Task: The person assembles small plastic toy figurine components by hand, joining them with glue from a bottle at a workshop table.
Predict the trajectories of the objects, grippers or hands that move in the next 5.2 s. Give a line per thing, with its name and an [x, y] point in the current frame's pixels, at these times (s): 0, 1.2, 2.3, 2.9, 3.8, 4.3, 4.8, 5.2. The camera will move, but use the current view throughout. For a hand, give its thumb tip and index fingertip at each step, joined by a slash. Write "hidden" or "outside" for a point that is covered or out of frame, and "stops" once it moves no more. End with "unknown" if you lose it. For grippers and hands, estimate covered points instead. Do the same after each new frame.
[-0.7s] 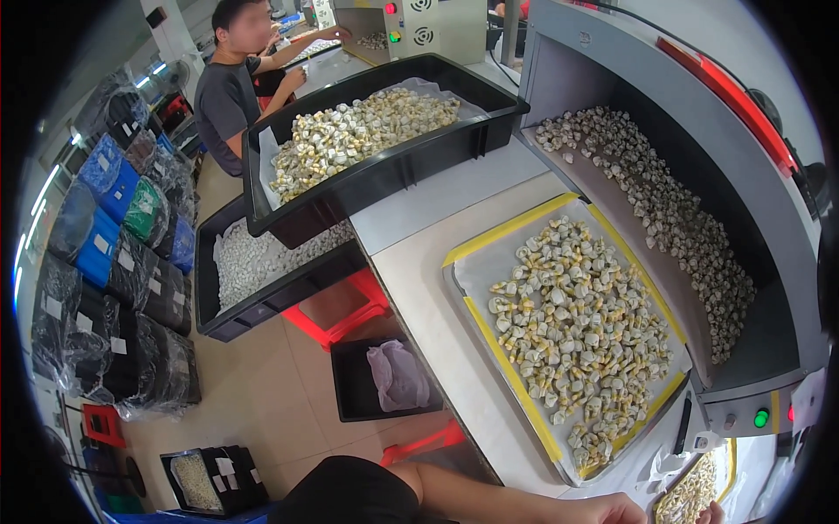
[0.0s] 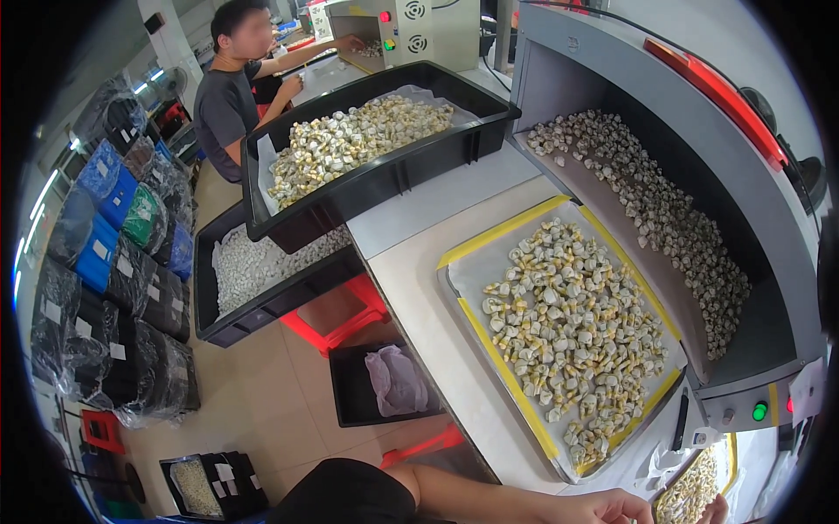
left hand: outside outside outside outside outside [602, 506]/[605, 502] outside outside
right hand: [702, 517]/[709, 508] [704, 508]/[719, 497] [699, 507]/[703, 504] [694, 508]/[695, 513] [701, 509]/[703, 507] [712, 509]/[714, 506] outside outside

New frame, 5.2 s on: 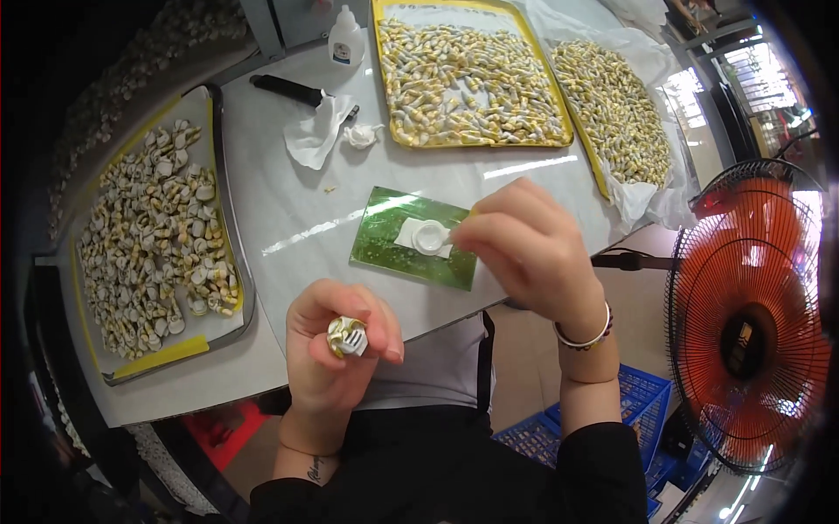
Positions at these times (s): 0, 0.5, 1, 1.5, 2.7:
white and gold figurine body: [346, 337] [377, 314] [405, 322] [420, 329] [456, 372]
small white and gold figurine limb: [450, 241] [437, 241] [440, 326] [457, 336] [466, 353]
left hand: [295, 358]/[358, 305] [323, 326]/[389, 291] [364, 327]/[415, 301] [396, 342]/[422, 307] [438, 346]/[448, 371]
right hand: [479, 235]/[476, 228] [468, 243]/[461, 235] [452, 326]/[458, 313] [458, 330]/[474, 325] [472, 344]/[480, 340]

